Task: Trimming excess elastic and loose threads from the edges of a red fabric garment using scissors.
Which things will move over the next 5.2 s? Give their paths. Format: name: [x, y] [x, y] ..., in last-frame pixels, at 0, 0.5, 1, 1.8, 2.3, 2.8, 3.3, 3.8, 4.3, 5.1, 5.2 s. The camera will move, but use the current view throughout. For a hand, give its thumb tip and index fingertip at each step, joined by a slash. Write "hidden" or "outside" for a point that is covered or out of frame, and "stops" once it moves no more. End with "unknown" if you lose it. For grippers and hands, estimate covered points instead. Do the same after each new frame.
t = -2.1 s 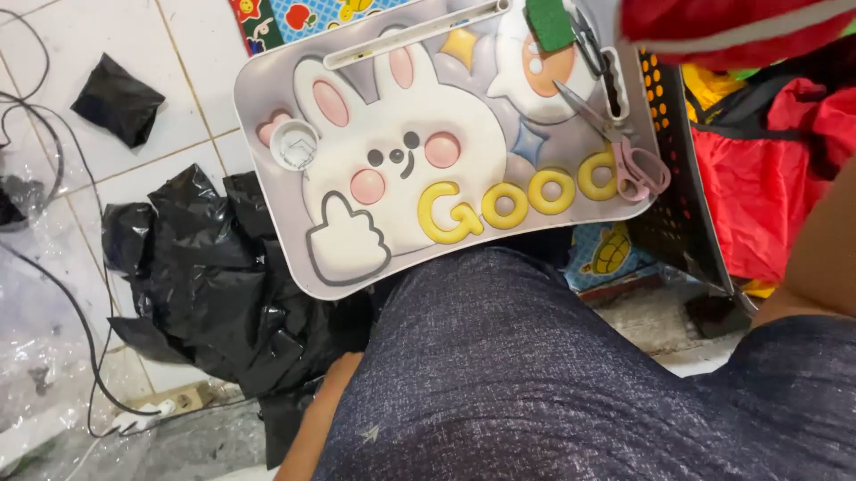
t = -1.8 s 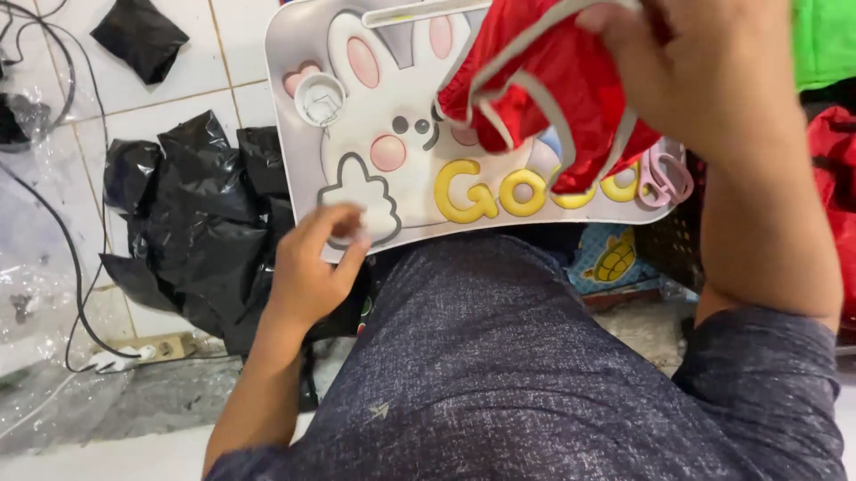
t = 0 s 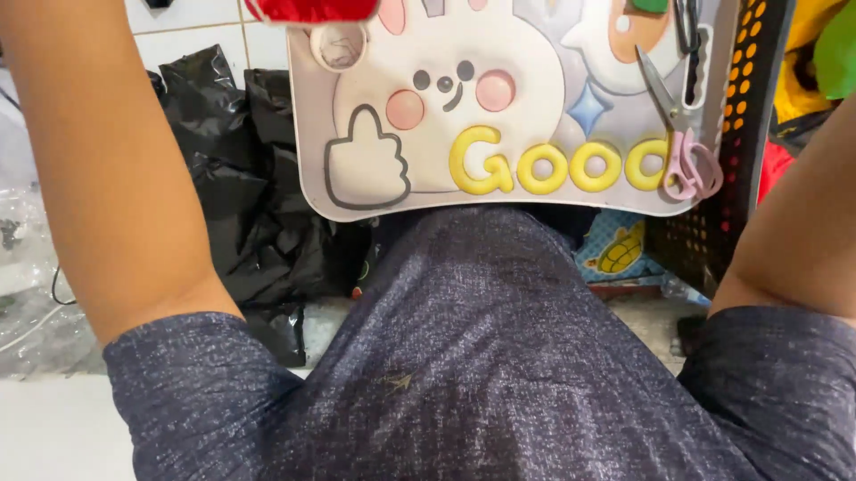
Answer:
red fabric garment with white elastic edge: [310, 9] [469, 76] [506, 23] [442, 81] [417, 66] [418, 72] [429, 80] [434, 80] [448, 75] [433, 103] [427, 108]
right hand: [709, 44]/[695, 2] [686, 73]/[650, 59] [796, 20]/[811, 12] [619, 89]/[645, 47] [610, 138]/[616, 112] [616, 120]/[622, 106] [606, 94]/[627, 80] [562, 130]/[578, 110] [617, 94]/[652, 97] [550, 127]/[565, 102] [539, 146]/[559, 102]

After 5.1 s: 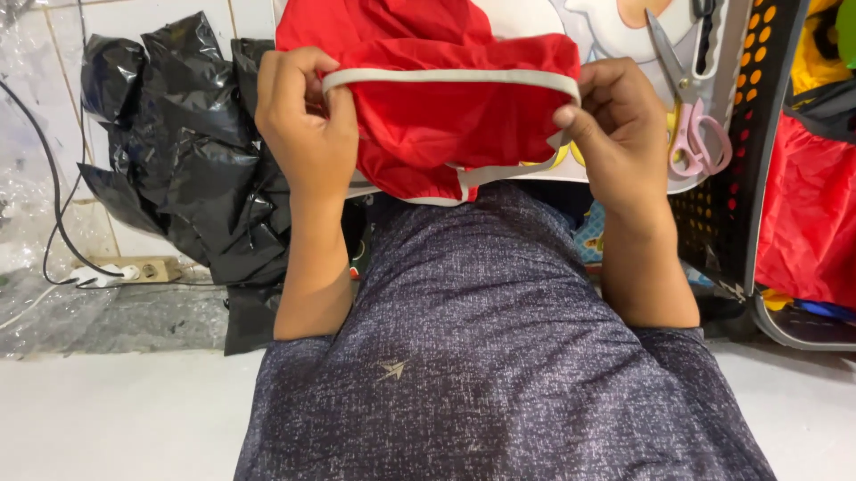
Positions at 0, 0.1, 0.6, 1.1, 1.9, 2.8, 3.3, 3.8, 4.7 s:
red fabric garment with white elastic edge: [435, 87] [428, 93] [368, 75] [376, 78] [382, 69] [395, 79] [393, 80] [400, 80] [367, 98]
left hand: [336, 83]/[338, 73] [344, 90]/[336, 67] [491, 113]/[487, 98] [485, 112]/[479, 113] [486, 136]/[473, 111] [519, 120]/[519, 92] [522, 119]/[512, 104] [529, 119]/[526, 97] [480, 51]/[490, 34]
right hand: [559, 114]/[574, 86] [546, 133]/[569, 86] [526, 126]/[532, 105] [512, 134]/[539, 118] [535, 122]/[552, 118] [531, 124]/[541, 113] [522, 115]/[546, 85] [535, 103]/[546, 104] [681, 147]/[694, 142]

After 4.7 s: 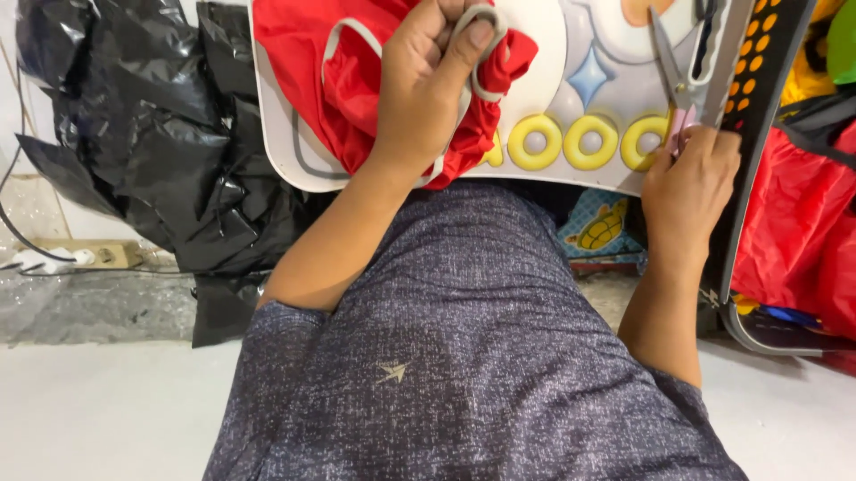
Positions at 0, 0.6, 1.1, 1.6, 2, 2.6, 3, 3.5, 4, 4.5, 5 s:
red fabric garment with white elastic edge: [361, 73] [353, 72] [339, 76] [340, 80] [354, 82] [370, 79] [379, 67] [373, 62] [368, 69] [352, 85] [362, 75]
pink-handled scissors: [682, 99] [679, 95] [638, 132] [591, 143] [554, 134] [548, 130] [557, 121] [606, 115] [614, 136] [595, 142] [579, 154]
left hand: [488, 30]/[498, 12] [495, 39]/[507, 23] [484, 41]/[499, 28] [480, 51]/[492, 37] [489, 68]/[504, 51] [494, 69]/[512, 57] [494, 70]/[511, 55] [506, 77]/[515, 60] [512, 78]/[510, 64] [505, 85]/[510, 78] [508, 109]/[512, 104]
right hand: [670, 146]/[684, 142] [673, 149]/[684, 133] [650, 192]/[647, 156] [587, 248]/[580, 167] [528, 207]/[563, 154] [530, 191]/[562, 164] [557, 178]/[571, 166] [561, 205]/[583, 153] [583, 223]/[602, 176] [586, 227]/[599, 177] [583, 233]/[596, 189]

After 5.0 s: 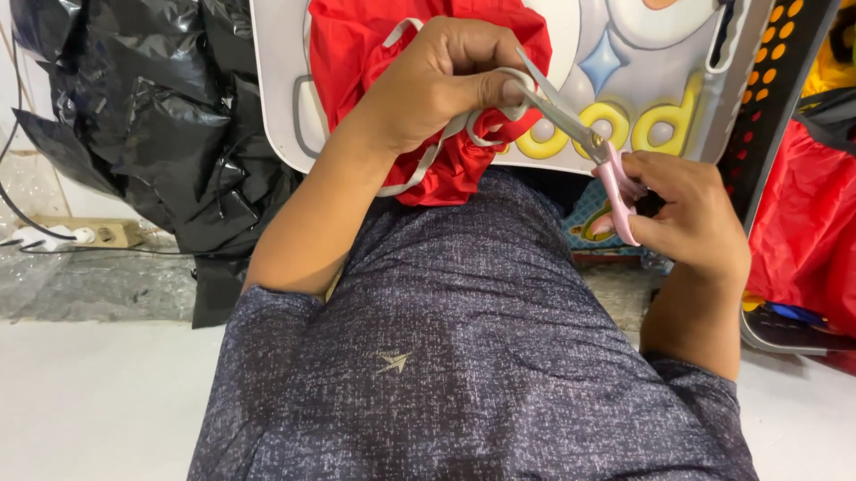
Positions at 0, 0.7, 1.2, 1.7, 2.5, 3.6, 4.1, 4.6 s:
red fabric garment with white elastic edge: [372, 60] [381, 53] [373, 50] [369, 50] [367, 69] [357, 74] [361, 66] [356, 67]
pink-handled scissors: [598, 144] [595, 149] [600, 140] [582, 146] [627, 105] [599, 100] [578, 111] [584, 108]
left hand: [522, 98]/[526, 94] [522, 102]/[525, 100] [521, 103]/[521, 107] [519, 103]/[519, 103] [512, 31]/outside [501, 28]/[518, 5] [501, 49]/[516, 17] [500, 56]/[515, 23]
right hand: [592, 229]/[607, 184] [600, 195]/[620, 198] [583, 220]/[591, 177] [571, 220]/[587, 177] [558, 188]/[601, 136] [570, 159]/[615, 148] [566, 171]/[597, 160] [563, 159]/[602, 163]

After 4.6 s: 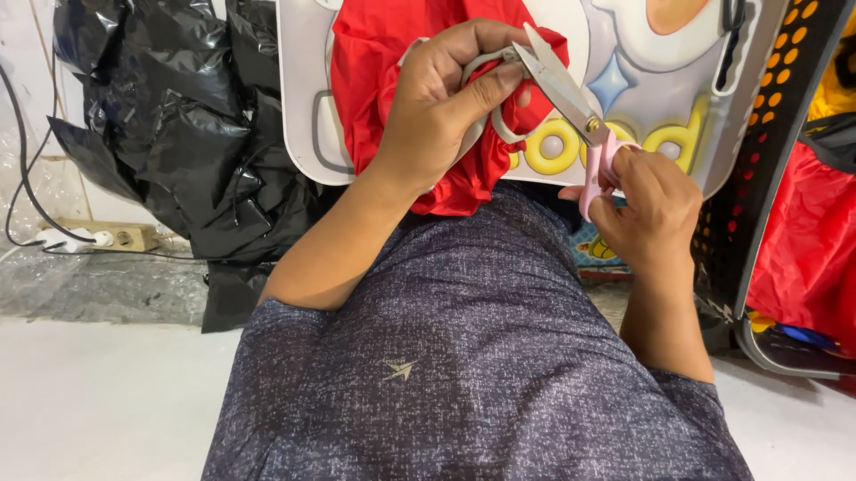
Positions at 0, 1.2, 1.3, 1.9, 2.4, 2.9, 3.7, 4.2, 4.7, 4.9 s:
red fabric garment with white elastic edge: [381, 83] [388, 79] [388, 78] [386, 75] [405, 84] [417, 92] [409, 83] [374, 82] [382, 71] [380, 73]
pink-handled scissors: [595, 128] [635, 126] [663, 110] [660, 102] [686, 87] [716, 82] [654, 58] [640, 133] [615, 157] [617, 159]
left hand: [518, 77]/[533, 48] [528, 89]/[533, 50] [526, 93]/[529, 53] [526, 108]/[510, 48] [555, 133]/[524, 109] [558, 166]/[552, 96] [559, 137]/[547, 108] [539, 80]/[521, 62] [515, 72]/[530, 63] [518, 69]/[532, 65]
right hand: [573, 176]/[612, 182] [581, 179]/[614, 149] [599, 171]/[634, 143] [637, 172]/[662, 155] [575, 147]/[638, 125] [585, 130]/[632, 109] [558, 120]/[604, 95] [589, 197]/[640, 178] [623, 203]/[647, 196] [627, 205]/[650, 197]

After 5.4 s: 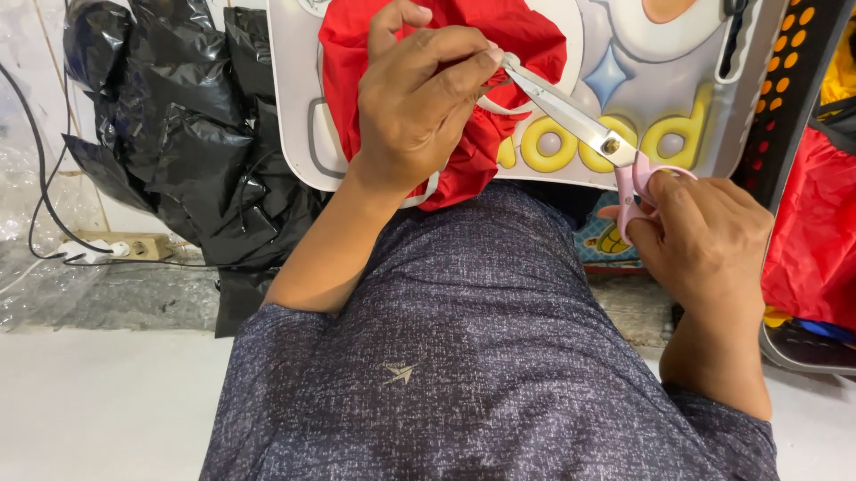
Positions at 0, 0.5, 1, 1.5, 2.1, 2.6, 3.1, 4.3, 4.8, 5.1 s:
red fabric garment with white elastic edge: [352, 77] [349, 78] [345, 76] [346, 74] [347, 73] [338, 70] [336, 68] stops
pink-handled scissors: [613, 147] [642, 140] [614, 145] [604, 151] [602, 156] [612, 156] [584, 155] [595, 141] [590, 138] [640, 121]
left hand: [497, 65]/[504, 64] [488, 61]/[499, 63] [487, 65]/[496, 65] [496, 68]/[509, 68] [497, 73]/[513, 81] [487, 60]/[495, 76] [485, 61]/[492, 76] [480, 61]/[488, 66] [475, 60]/[482, 65] [472, 58]/[467, 60]
right hand: [628, 194]/[651, 195] [618, 188]/[660, 189] [627, 202]/[642, 187] [623, 200]/[637, 189] [625, 205]/[636, 204] [587, 221]/[628, 206] [598, 211]/[609, 204] [601, 187]/[631, 189] [590, 178]/[624, 181] [599, 183]/[643, 185]

